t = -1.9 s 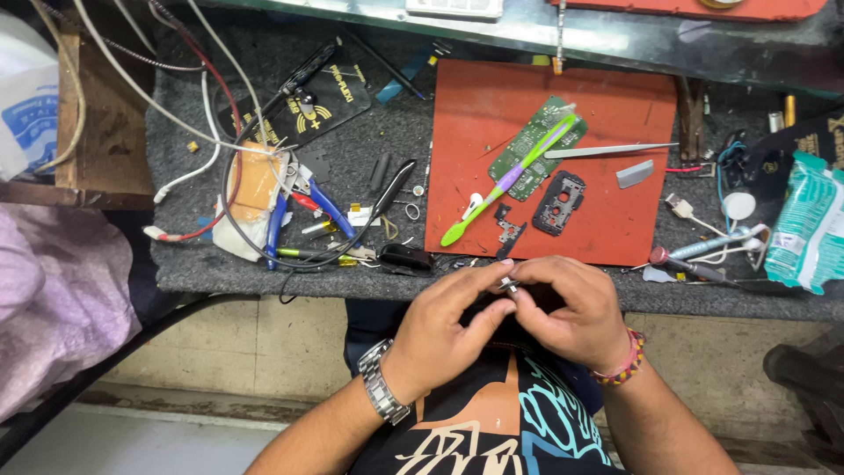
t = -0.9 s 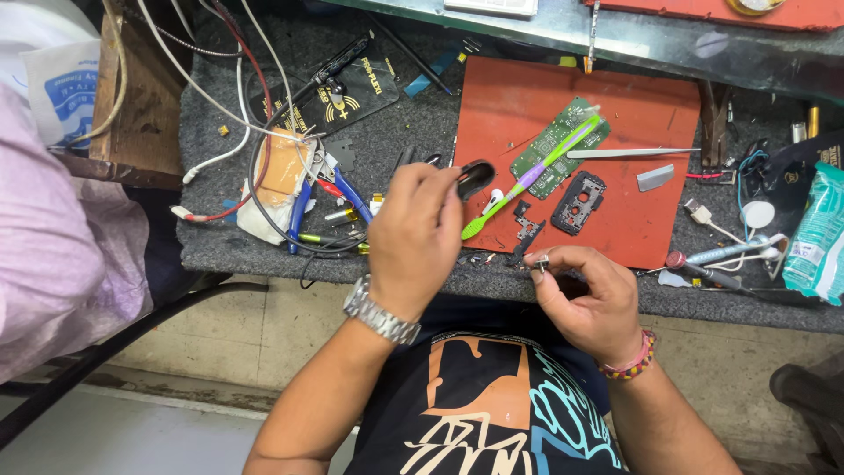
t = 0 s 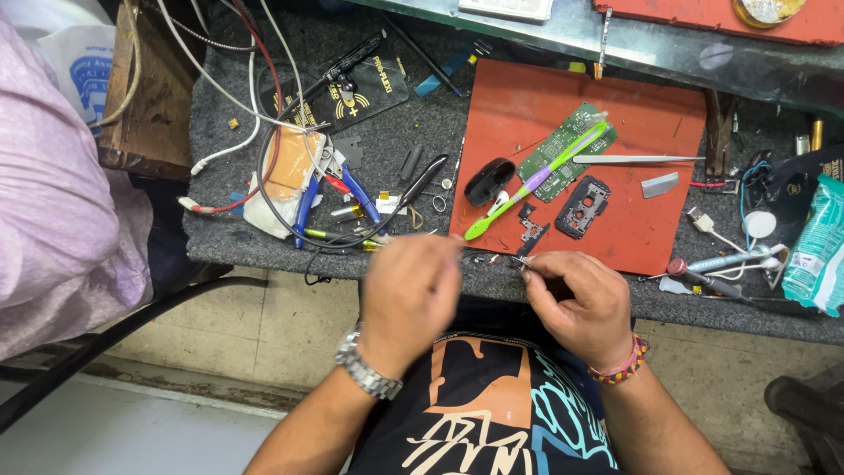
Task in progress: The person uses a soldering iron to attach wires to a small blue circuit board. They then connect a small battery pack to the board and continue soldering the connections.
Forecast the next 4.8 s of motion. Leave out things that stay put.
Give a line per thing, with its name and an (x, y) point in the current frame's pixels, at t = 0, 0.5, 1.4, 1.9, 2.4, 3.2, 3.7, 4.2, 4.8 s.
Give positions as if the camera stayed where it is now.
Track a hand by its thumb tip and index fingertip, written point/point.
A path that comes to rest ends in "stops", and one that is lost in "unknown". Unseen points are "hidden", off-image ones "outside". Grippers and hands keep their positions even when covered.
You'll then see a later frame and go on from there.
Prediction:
small blue circuit board: (525, 263) (523, 264) (543, 247) hidden hidden hidden hidden (530, 241) (573, 204)
small battery pack with wires: hidden hidden hidden (422, 309) (426, 307) (428, 293) (430, 285) (423, 259) hidden
grey test lead with red probe: (336, 183) (339, 182) (336, 191) (444, 279) (448, 268) (457, 248) (461, 244) (366, 172) (366, 172)
left hand: (453, 260)/(458, 245) (368, 201)/(347, 194) (347, 214)/(338, 216) (444, 308)/(437, 304) (444, 306)/(436, 299) (447, 279)/(442, 275) (447, 279)/(438, 278) (451, 255)/(447, 241) (499, 236)/(509, 222)
right hand: (530, 272)/(534, 267) (526, 272)/(532, 266) (546, 265)/(549, 246) (473, 270)/(452, 271) (444, 278)/(432, 282) (461, 252)/(441, 236) (465, 248)/(446, 232) (546, 222)/(530, 166) (572, 196)/(578, 157)

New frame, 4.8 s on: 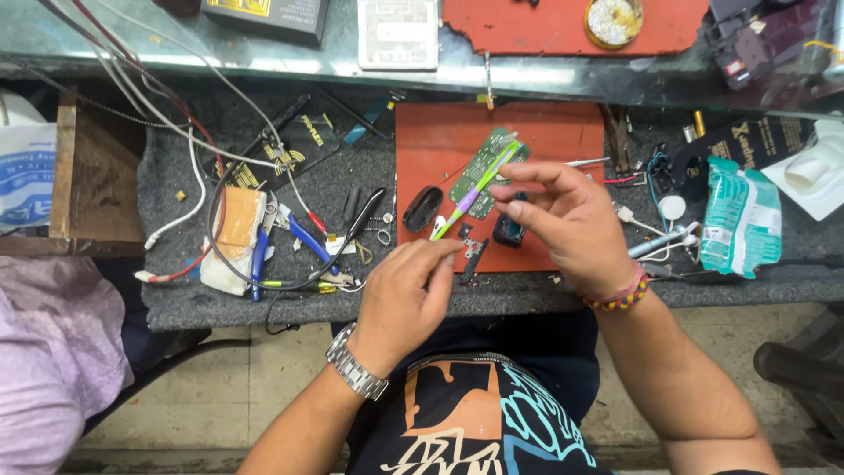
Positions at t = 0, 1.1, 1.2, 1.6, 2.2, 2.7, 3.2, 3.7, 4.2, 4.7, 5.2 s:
small blue circuit board: (516, 215) (494, 211) (496, 212) (498, 185) (512, 169) (503, 169) (493, 161) (495, 176) (495, 180) (498, 176) (501, 173)
small battery pack with wires: hidden (465, 238) (464, 235) (462, 221) (469, 208) (458, 199) (447, 195) (449, 204) stops
round flux tin: (613, 20) (613, 20) (613, 20) (613, 20) (613, 20) (613, 20) (613, 20) (613, 20) (689, 21) outside outside
left hand: (451, 257)/(458, 243) (493, 222)/(488, 202) (493, 222)/(489, 201) (495, 208)/(491, 187) (506, 186)/(502, 166) (493, 176)/(489, 169) (482, 173)/(484, 169) (483, 188)/(483, 186) (487, 190)/(485, 186) stops
right hand: (513, 208)/(512, 173) (507, 222)/(507, 195) (514, 223)/(514, 195) (517, 194)/(520, 157) (516, 175)/(525, 140) (525, 172)/(520, 166) (541, 149)/(541, 141) (567, 78)/(645, 4) (652, 66)/(704, 36) (706, 26)/outside (693, 18)/outside

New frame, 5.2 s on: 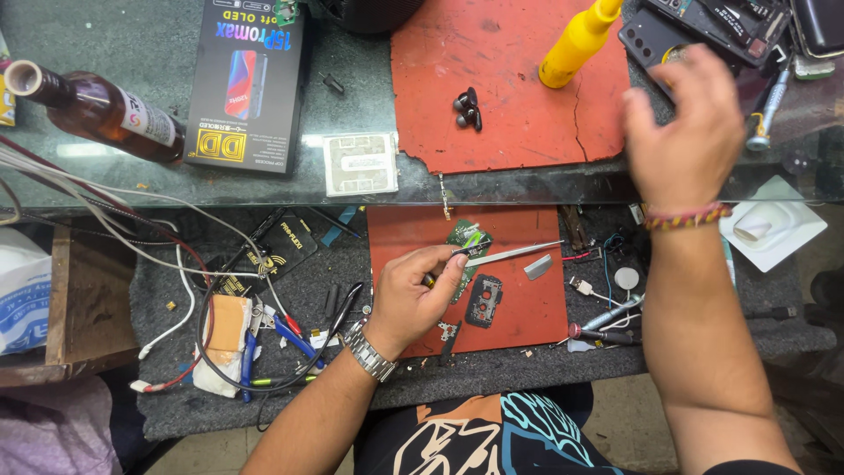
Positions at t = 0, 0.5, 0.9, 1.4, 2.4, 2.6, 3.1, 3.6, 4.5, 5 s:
small blue circuit board: (472, 248) (472, 243) (469, 238) (472, 240) (471, 245) (473, 231) (491, 189) (493, 191) (500, 191) (505, 184)
small battery pack with wires: (430, 278) (429, 276) hidden hidden hidden hidden (436, 279) (437, 291) (446, 267) (449, 254)
cracked red mat with torn edges: (510, 79) (513, 84) (511, 100) (509, 116) (502, 121) stops
left hand: (462, 261)/(462, 255) (460, 259)/(463, 252) (458, 254)/(467, 250) (459, 256)/(470, 251) (459, 261)/(477, 258) (456, 257)/(474, 255) (467, 274)/(478, 262) (469, 288)/(478, 276) (459, 275)/(459, 233) (456, 258)/(458, 232)
right hand: (628, 103)/(651, 78) (538, 158)/(528, 144) (536, 183)/(530, 173) (530, 217)/(526, 207) (496, 257)/(500, 239) (497, 244)/(506, 228) (512, 200)/(521, 179) (521, 196)/(529, 187) (521, 199)/(532, 197) (531, 187)/(538, 187)

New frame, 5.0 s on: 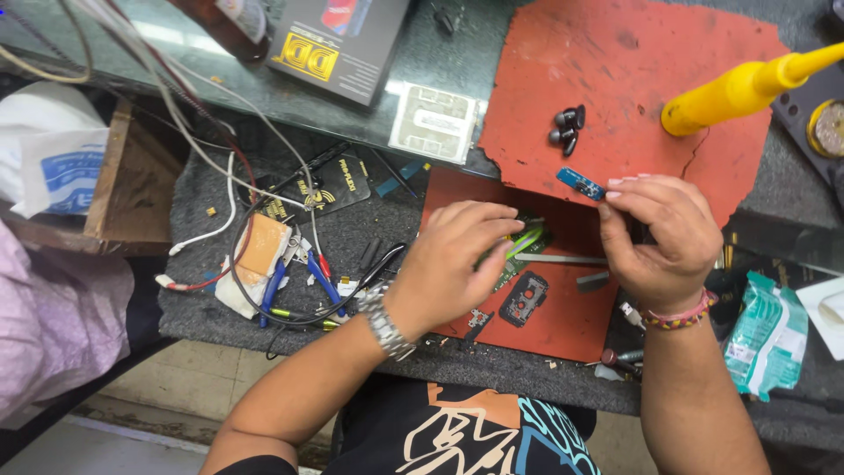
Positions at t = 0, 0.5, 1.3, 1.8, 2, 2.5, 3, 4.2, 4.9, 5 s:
small blue circuit board: (582, 185) (580, 181) (580, 182) (575, 183) (575, 183) (575, 183) (575, 183) (575, 183) (579, 241) (572, 252)
small battery pack with wires: (500, 240) (496, 238) (496, 238) (496, 238) (496, 238) (496, 238) (495, 236) (533, 253) (518, 263) (516, 264)
black soldering iron: hidden hidden hidden hidden (232, 269) (574, 318) (717, 340) (682, 274) (672, 319) (668, 331)
left hand: (503, 246)/(515, 221) outside outside/(25, 18) (54, 375)/(77, 304) (208, 385)/(207, 327) (513, 389)/(520, 354) (497, 271)/(497, 244) (531, 264)/(539, 239) (521, 276)/(532, 255) (524, 279)/(531, 259)
right hand: (606, 195)/(615, 198) (605, 193)/(612, 194) (604, 191)/(610, 192) (630, 237)/(644, 240) (595, 266)/(606, 270) (532, 292)/(584, 282) (650, 354)/(700, 318) (627, 241)/(677, 245) (590, 245)/(634, 295) (586, 257)/(628, 309)

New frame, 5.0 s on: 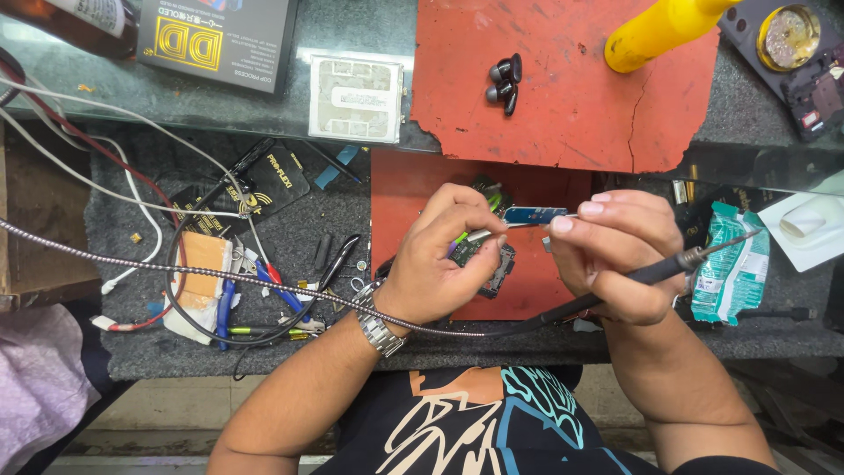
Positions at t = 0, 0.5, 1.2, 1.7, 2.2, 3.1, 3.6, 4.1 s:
small blue circuit board: (534, 215) (523, 214) (525, 138) stops
small battery pack with wires: (480, 236) (475, 234) (481, 210) (488, 212) (494, 215) (496, 175) (504, 165) (497, 158)
black soldering iron: (640, 278) (632, 269) (602, 184) (585, 209) (597, 206) (682, 211) (630, 219) (588, 245)
left hand: (492, 246)/(496, 225) (486, 240)/(488, 225) (504, 215)/(501, 194) (505, 222)/(488, 194) (511, 217)/(508, 193) (504, 204)/(513, 187) (503, 196)/(516, 169) (499, 188)/(509, 161)
right hand: (550, 214)/(598, 263) (539, 216)/(593, 252) (550, 139)/(595, 164) (520, 199)/(567, 214) (524, 191)/(581, 201) (709, 249)/(658, 157) (603, 208)/(613, 200) (560, 216)/(584, 220)

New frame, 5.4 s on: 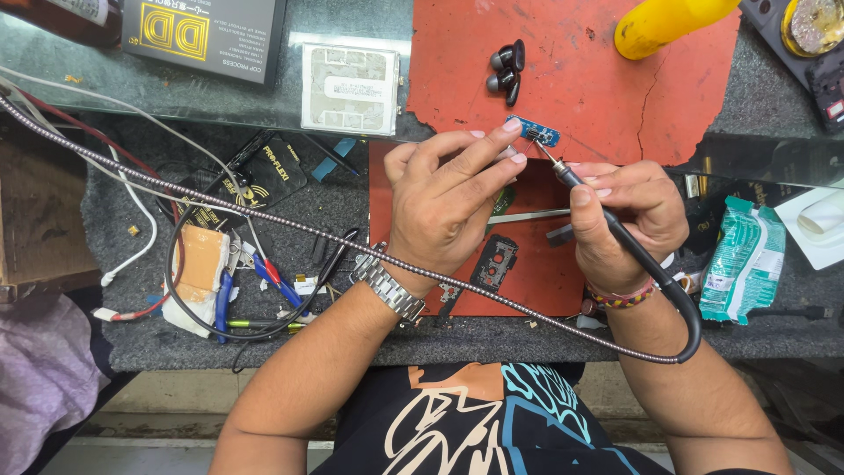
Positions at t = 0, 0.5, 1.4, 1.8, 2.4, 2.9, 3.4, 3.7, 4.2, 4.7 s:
black soldering iron: (607, 220) (605, 217) (605, 217) (601, 216) (589, 225) (564, 235) stops
right hand: (580, 190)/(602, 195) (582, 190)/(602, 193) (579, 187)/(599, 194) (571, 189)/(597, 198) (553, 199)/(585, 208) (535, 206)/(549, 220) stops

